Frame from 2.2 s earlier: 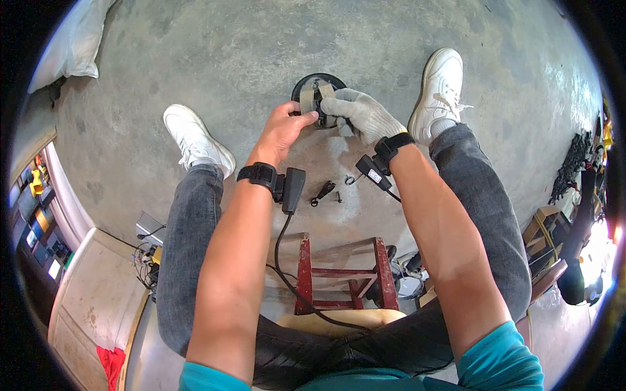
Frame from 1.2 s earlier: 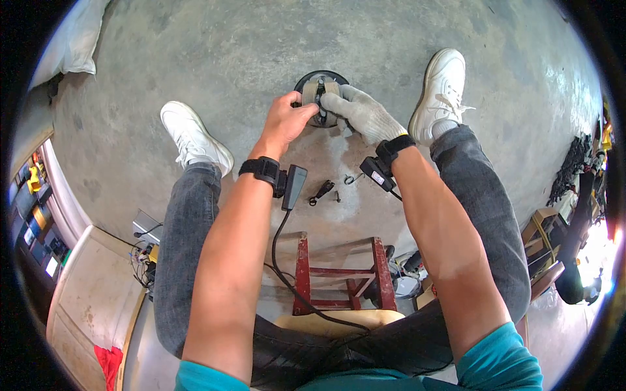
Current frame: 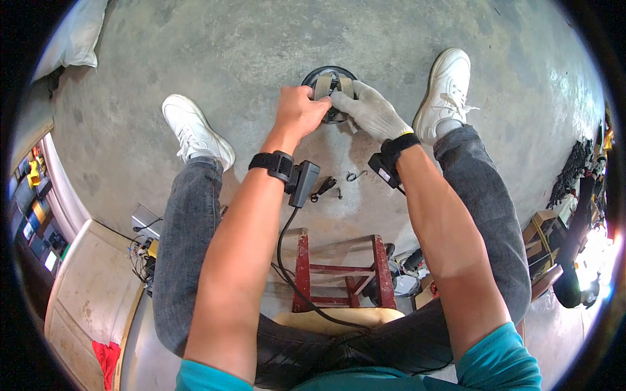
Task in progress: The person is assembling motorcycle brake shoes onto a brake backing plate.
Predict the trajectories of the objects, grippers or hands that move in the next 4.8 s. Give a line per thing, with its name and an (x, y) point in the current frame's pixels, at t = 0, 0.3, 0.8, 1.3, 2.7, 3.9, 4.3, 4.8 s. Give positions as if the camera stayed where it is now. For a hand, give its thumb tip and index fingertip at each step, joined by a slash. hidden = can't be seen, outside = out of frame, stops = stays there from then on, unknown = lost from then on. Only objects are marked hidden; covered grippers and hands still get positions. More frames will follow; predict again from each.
round black brake backing plate: (331, 94) (330, 94) (330, 95) (332, 95) (329, 95) (393, 350) outside outside
pair of curved brake shoes: (334, 89) (334, 89) (334, 90) (333, 90) (326, 92) (391, 351) outside outside
left hand: (327, 103)/(313, 108) (330, 100)/(314, 93) (331, 99)/(323, 99) (333, 98)/(319, 94) (326, 100)/(309, 95) outside/(246, 337) outside/(380, 380) outside
right hand: (332, 99)/(336, 100) (333, 98)/(332, 99) (337, 93)/(343, 98) (343, 91)/(365, 82) (335, 85)/(354, 84) (426, 381)/(455, 310) outside/(374, 378) outside

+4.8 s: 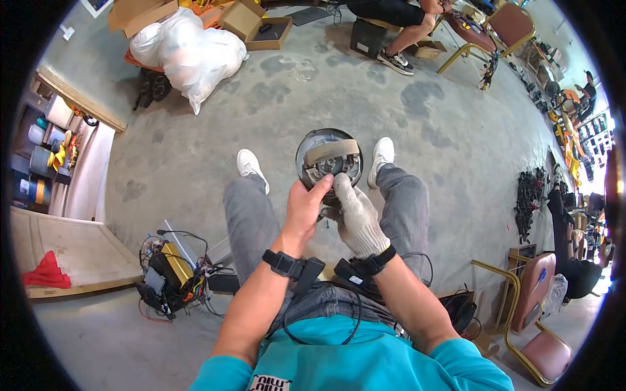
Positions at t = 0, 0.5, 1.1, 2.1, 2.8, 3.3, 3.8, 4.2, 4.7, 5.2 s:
round black brake backing plate: (329, 162) (336, 199) (328, 204) (323, 210) stops
pair of curved brake shoes: (331, 161) (338, 195) (331, 200) (324, 207) stops
left hand: (326, 176)/(331, 168) (328, 206)/(328, 195) (325, 209)/(329, 199) (318, 209)/(325, 200) (315, 205)/(325, 201) (313, 202)/(324, 200) (306, 198)/(324, 198) stops
right hand: (347, 176)/(328, 183) (339, 205)/(352, 163) (324, 203)/(342, 178) (327, 201)/(336, 185) (333, 196)/(339, 186) (333, 191)/(339, 186) (337, 183)/(341, 196) (335, 186)/(340, 193) (339, 182)/(338, 195) (342, 181)/(339, 195)

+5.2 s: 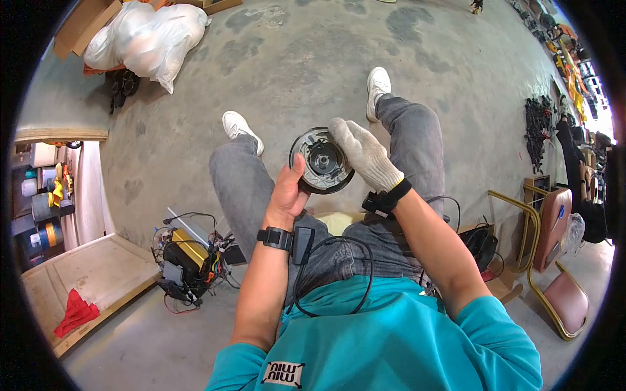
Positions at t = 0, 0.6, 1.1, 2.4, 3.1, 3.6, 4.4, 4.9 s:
round black brake backing plate: (322, 160) (307, 151) (326, 147) (318, 151) (320, 151) (325, 154) (321, 157) (313, 160)
pair of curved brake shoes: (322, 159) (307, 147) (331, 148) (320, 154) (322, 152) (325, 149) (323, 147) (312, 148)
left hand: (293, 152)/(317, 148) (271, 144)/(298, 133) (304, 159)/(309, 135) (299, 150)/(311, 141) (293, 145)/(311, 138) (289, 147)/(314, 138) (291, 144)/(314, 140) (285, 143)/(306, 149)
right hand: (336, 123)/(336, 139) (338, 137)/(325, 156) (347, 131)/(342, 124) (339, 136)/(339, 141) (338, 139)/(339, 136) (345, 130)/(332, 139) (346, 132)/(336, 142) (327, 170)/(324, 141)

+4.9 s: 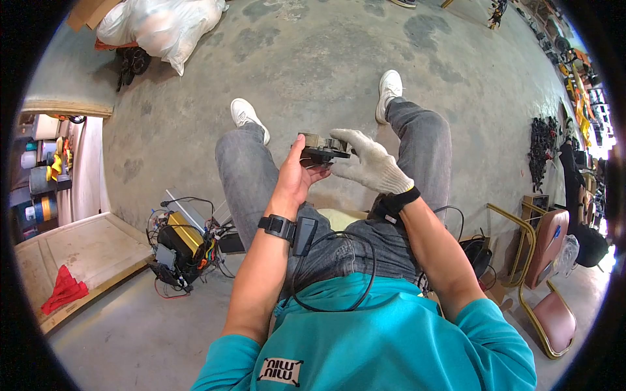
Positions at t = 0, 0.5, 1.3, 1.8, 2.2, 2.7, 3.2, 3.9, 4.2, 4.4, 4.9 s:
round black brake backing plate: (323, 154) (328, 158) (341, 163) (341, 168) (304, 138) (283, 115) (283, 118) (284, 116) (291, 112) (299, 128) (322, 161)
pair of curved brake shoes: (323, 143) (328, 146) hidden hidden hidden hidden hidden hidden hidden (277, 126) (303, 153)
small wire torsion spring: hidden hidden hidden hidden (344, 151) (344, 151) (339, 151) (350, 130) (343, 75) (328, 87) (328, 141)
left hand: (296, 135)/(316, 143) (300, 135)/(323, 151) (294, 137)/(313, 139) (322, 151)/(331, 148) (279, 128)/(287, 124) (265, 109)/(266, 106) (267, 115)/(266, 112) (268, 113)/(265, 111) (282, 111)/(276, 105) (291, 126)/(283, 116) (318, 157)/(311, 144)
right hand: (336, 166)/(335, 136) (338, 166)/(333, 141) (357, 132)/(344, 142) (359, 125)/(345, 139) (360, 133)/(356, 136) (350, 135)/(351, 141) (339, 150)/(340, 156) (340, 135)/(341, 138) (333, 81)/(333, 83) (327, 95)/(327, 88) (334, 154)/(334, 134)

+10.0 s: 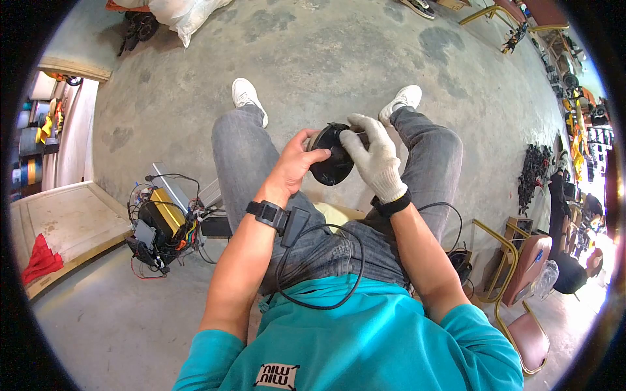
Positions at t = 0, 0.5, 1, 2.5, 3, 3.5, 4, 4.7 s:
round black brake backing plate: (332, 154) (293, 134) (295, 130) (331, 142) (335, 133) (332, 137) stops
small wire torsion spring: hidden (284, 116) (288, 124) (313, 122) (334, 115) hidden hidden hidden
black metal brake lever arm: hidden hidden (320, 149) (427, 94) (381, 109) (333, 118) (316, 126) (315, 125)
left hand: (327, 153)/(324, 136) (277, 134)/(273, 121) (281, 130)/(275, 125) (297, 154)/(302, 111) (319, 141)/(318, 111) (321, 143)/(316, 114) stops
right hand: (344, 139)/(349, 124) (356, 117)/(352, 120) (329, 154)/(330, 152) (415, 121)/(399, 94) (366, 134)/(372, 118) (347, 136)/(349, 109) (341, 136)/(339, 112) (342, 132)/(337, 110)

